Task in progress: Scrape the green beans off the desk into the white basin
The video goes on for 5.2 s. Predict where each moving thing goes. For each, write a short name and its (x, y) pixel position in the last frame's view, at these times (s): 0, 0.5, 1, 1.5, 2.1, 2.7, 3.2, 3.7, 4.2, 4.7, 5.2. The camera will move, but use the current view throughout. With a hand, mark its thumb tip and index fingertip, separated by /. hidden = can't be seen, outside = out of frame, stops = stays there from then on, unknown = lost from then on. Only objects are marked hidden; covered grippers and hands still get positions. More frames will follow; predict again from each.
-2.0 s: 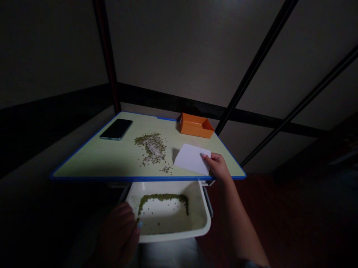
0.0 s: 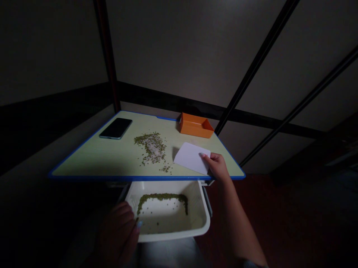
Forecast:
white plastic scraper: (191, 159) (193, 160) (191, 160) (191, 160) (191, 160) (190, 159) (189, 160) (199, 150) (195, 151) (203, 148) (191, 158)
right hand: (202, 155)/(202, 162) (203, 155)/(204, 164) (201, 156)/(202, 164) (202, 156)/(202, 163) (201, 156)/(200, 162) (200, 156)/(200, 163) (199, 157)/(200, 164) (206, 149)/(204, 156) (205, 150)/(203, 155) (211, 145)/(209, 151) (202, 154)/(200, 159)

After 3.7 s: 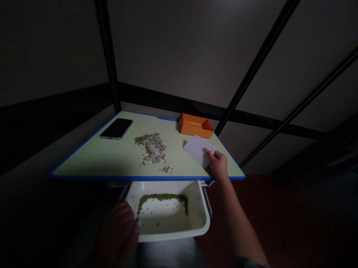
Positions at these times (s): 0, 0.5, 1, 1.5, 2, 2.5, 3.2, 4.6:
white plastic scraper: (199, 150) (195, 152) (203, 148) (191, 158) (189, 160) (188, 163) (185, 163) (190, 156)
left hand: (133, 224)/(138, 230) (134, 223)/(136, 235) (137, 222)/(136, 237) (137, 222)/(135, 237) (136, 222)/(136, 237) (135, 222)/(137, 236) (137, 220)/(135, 236) (131, 224)/(129, 241)
right hand: (206, 149)/(204, 156) (205, 150)/(203, 155) (210, 146)/(209, 151) (202, 155)/(200, 160) (199, 158)/(198, 162) (197, 159)/(198, 165) (192, 156)/(197, 163) (201, 153)/(200, 160)

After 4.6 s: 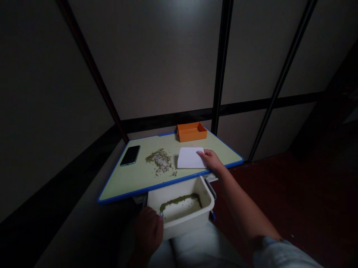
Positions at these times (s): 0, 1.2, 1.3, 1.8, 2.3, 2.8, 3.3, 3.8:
white plastic scraper: (191, 158) (176, 174) (177, 174) (179, 173) (176, 177) (187, 165) (173, 180) (174, 175)
right hand: (198, 152)/(200, 158) (185, 170)/(187, 178) (185, 171)/(188, 178) (189, 170)/(189, 176) (185, 173)/(187, 182) (197, 168)/(195, 172) (183, 183)/(178, 182) (184, 183)/(178, 178)

